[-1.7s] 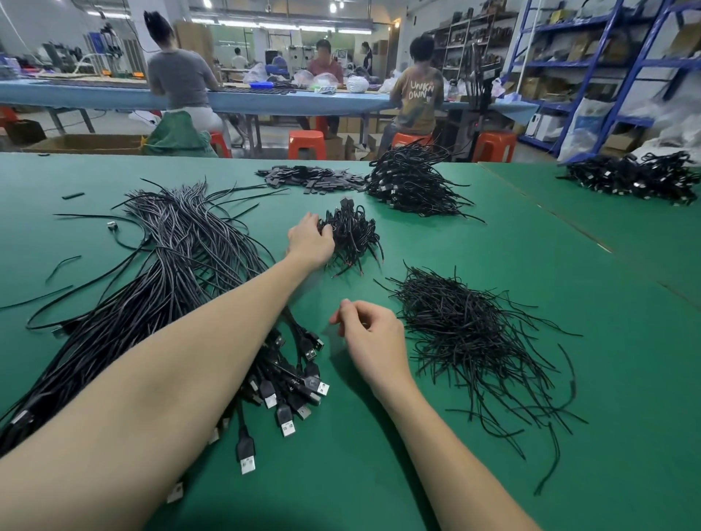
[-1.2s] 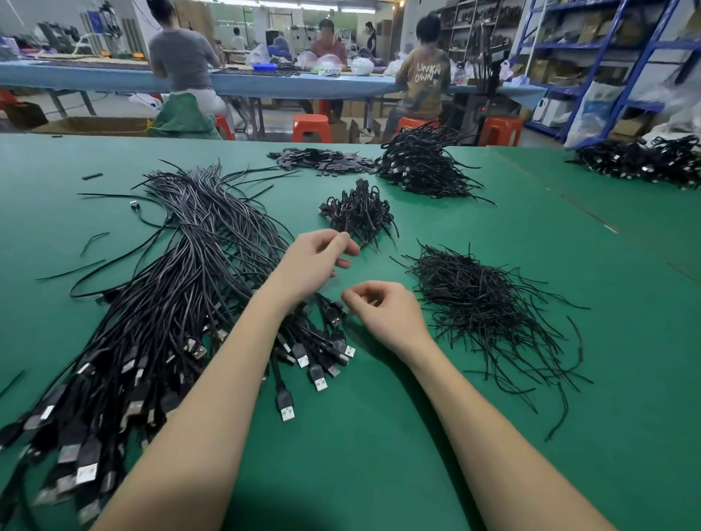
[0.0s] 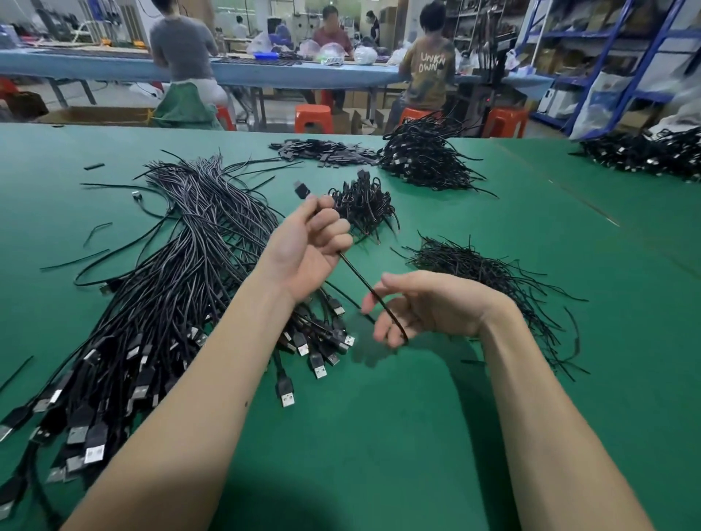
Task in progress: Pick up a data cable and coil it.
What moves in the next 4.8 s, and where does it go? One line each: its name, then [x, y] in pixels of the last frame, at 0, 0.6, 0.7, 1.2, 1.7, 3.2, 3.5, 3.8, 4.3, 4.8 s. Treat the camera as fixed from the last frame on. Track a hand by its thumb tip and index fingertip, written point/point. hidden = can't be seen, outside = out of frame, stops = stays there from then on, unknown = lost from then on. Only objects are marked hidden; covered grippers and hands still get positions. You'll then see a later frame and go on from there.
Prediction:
black USB data cable: [364, 281] [369, 224] [344, 241] [312, 238] [343, 249] [317, 232] [344, 257] [337, 250] [321, 243] [355, 265]
left hand: [320, 195]/[327, 207] [366, 223]/[388, 248] [343, 218]/[371, 236] [317, 193]/[353, 204] [342, 216]/[368, 231] [312, 198]/[345, 214] [345, 220]/[372, 239] [356, 217]/[369, 236] [313, 215]/[349, 216] [362, 239]/[383, 265]
right hand: [378, 279]/[367, 314] [376, 222]/[374, 216] [359, 238]/[359, 234] [335, 255]/[368, 266] [364, 237]/[362, 224] [388, 233]/[381, 244] [372, 255]/[370, 250] [414, 237]/[392, 240] [375, 248]/[352, 249] [384, 238]/[370, 232]

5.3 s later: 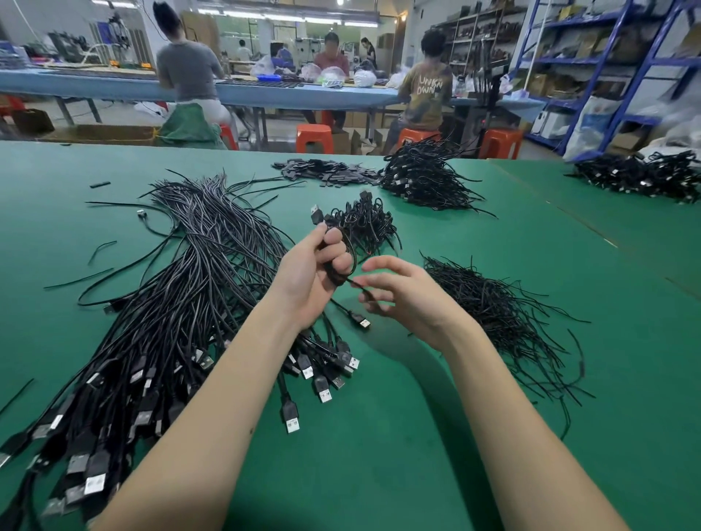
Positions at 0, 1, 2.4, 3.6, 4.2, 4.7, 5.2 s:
black USB data cable: [337, 266] [366, 273] [381, 274] [383, 271] [376, 272] [368, 261] [399, 284]
black twist tie: hidden hidden hidden [375, 268] [371, 279] [376, 273] [395, 270]
left hand: [324, 225]/[329, 242] [362, 257]/[382, 264] [367, 270]/[369, 270] [369, 268]/[373, 274] [366, 264]/[361, 276] [358, 253]/[359, 268] [395, 276]/[389, 287]
right hand: [360, 279]/[359, 271] [371, 260]/[377, 255] [396, 251]/[395, 253] [372, 265]/[408, 266] [367, 272]/[389, 274] [380, 281]/[393, 274] [400, 274]/[402, 250]

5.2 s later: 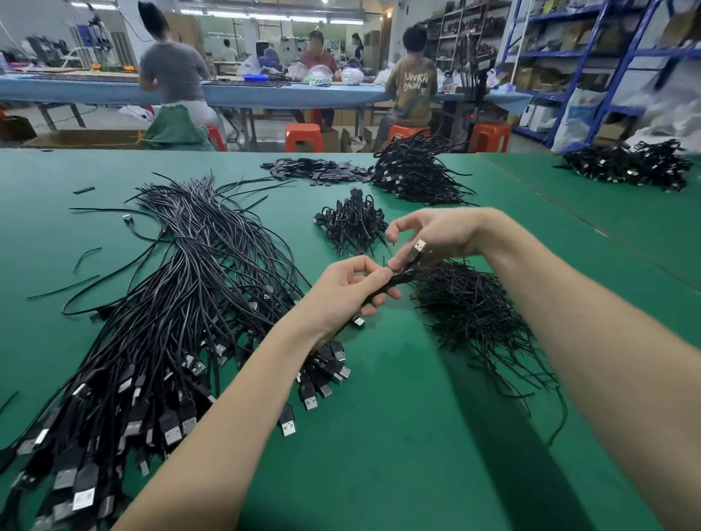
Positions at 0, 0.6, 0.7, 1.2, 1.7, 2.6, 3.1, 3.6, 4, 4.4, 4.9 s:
black USB data cable: [392, 280] [353, 278] [353, 276] [371, 266] [363, 262] [363, 265] [353, 262] [350, 263] [356, 264] [350, 266] [359, 262]
black twist tie: [388, 266] [372, 266] [372, 261] [377, 247] [371, 249] [373, 256] [365, 253] [364, 252] [371, 256] [366, 256] [372, 253]
left hand: [388, 272]/[382, 284] [372, 272]/[372, 272] [373, 268]/[375, 267] [372, 251]/[375, 257] [369, 255]/[358, 239] [368, 257]/[357, 241] [359, 251]/[351, 242] [355, 250]/[347, 242] [361, 253]/[354, 244] [356, 253]/[348, 245] [362, 251]/[351, 240]
right hand: [393, 270]/[395, 246] [373, 269]/[378, 261] [375, 265]/[378, 261] [379, 246]/[380, 249] [373, 245]/[375, 247] [368, 258]/[373, 263] [372, 259]/[372, 251] [370, 266]/[369, 246] [371, 255]/[373, 266] [372, 264]/[373, 251] [375, 256]/[373, 259]

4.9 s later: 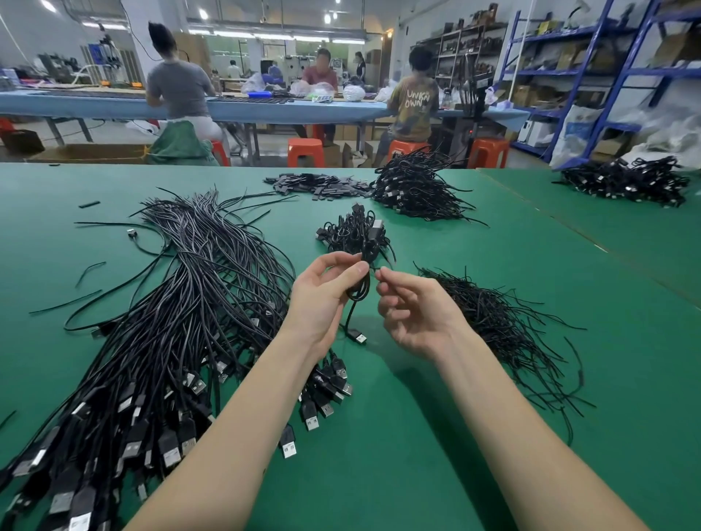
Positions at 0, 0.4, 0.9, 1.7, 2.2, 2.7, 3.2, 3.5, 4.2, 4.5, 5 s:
black USB data cable: [360, 279] [332, 258] [348, 225] hidden hidden hidden hidden hidden hidden hidden hidden
black USB data cable: [349, 332] [349, 332] [349, 332] [345, 328] [390, 275] [358, 306] [362, 299] [380, 266] [381, 310] [353, 278] [345, 285]
left hand: [364, 268]/[353, 258] [335, 244]/[334, 241] [351, 228]/[347, 221] [344, 273]/[355, 282] [399, 279]/[394, 315] [310, 219]/[333, 231] [382, 261]/[398, 293] [373, 256]/[402, 272] [385, 285]/[402, 316] [347, 250]/[379, 257] [348, 251]/[386, 268]
right hand: [376, 273]/[375, 276] [366, 291]/[354, 312] [376, 288]/[362, 312] [345, 336]/[350, 329] [400, 240]/[384, 260] [382, 271]/[363, 338] [403, 281]/[405, 277] [401, 248]/[407, 249] [398, 271]/[400, 261] [362, 291]/[372, 284] [395, 291]/[412, 301]

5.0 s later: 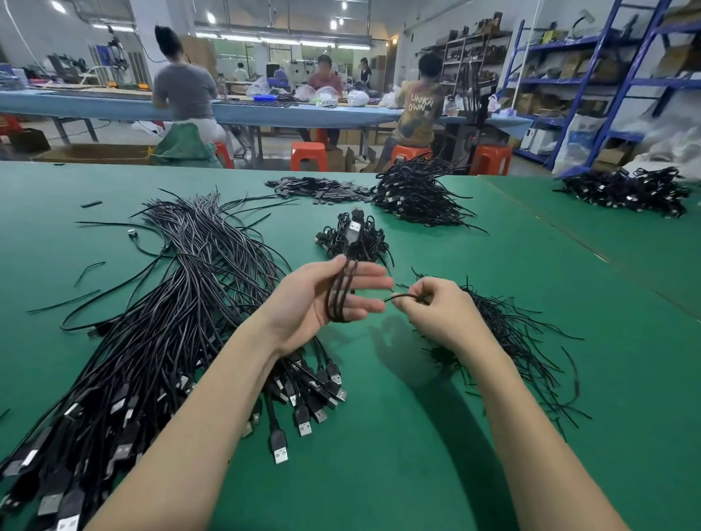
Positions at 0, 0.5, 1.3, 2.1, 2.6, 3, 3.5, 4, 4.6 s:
black USB data cable: [341, 291] [347, 290] [368, 297] [371, 294] [371, 288] [386, 299] [369, 291] [366, 293] [373, 291]
black twist tie: hidden hidden hidden hidden hidden hidden hidden [412, 332] [375, 270]
left hand: [344, 257]/[382, 274] [343, 261]/[377, 272] [358, 274]/[375, 300] [356, 270]/[359, 292] [364, 291]/[374, 296] [378, 303]/[389, 302] [361, 293]/[360, 294] [359, 295]/[357, 293] [365, 289]/[365, 290]
right hand: [392, 298]/[409, 308] [362, 310]/[355, 309] [373, 291]/[367, 281] [379, 290]/[380, 285] [371, 296]/[373, 292] [374, 286]/[379, 293] [421, 325]/[423, 326] [416, 331]/[415, 334] [395, 259]/[394, 257]

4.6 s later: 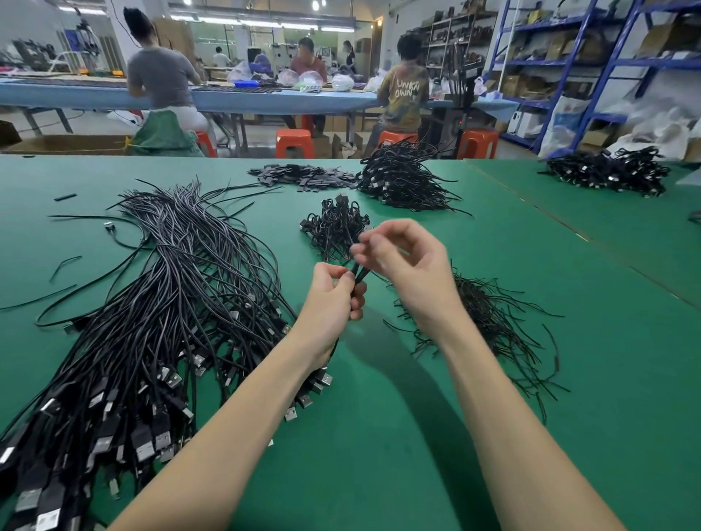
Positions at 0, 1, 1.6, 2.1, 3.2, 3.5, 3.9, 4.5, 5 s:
black USB data cable: [356, 276] [356, 272] [390, 292] [339, 278] [340, 279] [332, 283] stops
black twist tie: [356, 254] [366, 287] [376, 279] [350, 272] [353, 270] [346, 269] [351, 268] [346, 271] [349, 273]
left hand: [348, 274]/[348, 275] [348, 265]/[343, 272] [381, 293]/[375, 299] [348, 275]/[343, 270] [349, 267]/[346, 264] [338, 264]/[335, 262] [349, 267]/[346, 264] stops
right hand: [376, 242]/[375, 240] [366, 289]/[359, 289] [377, 278]/[377, 276] [352, 274]/[355, 278] [349, 270]/[352, 276] [348, 284]/[347, 262] [353, 265]/[359, 273] [349, 276]/[353, 270] [353, 275]/[353, 272]

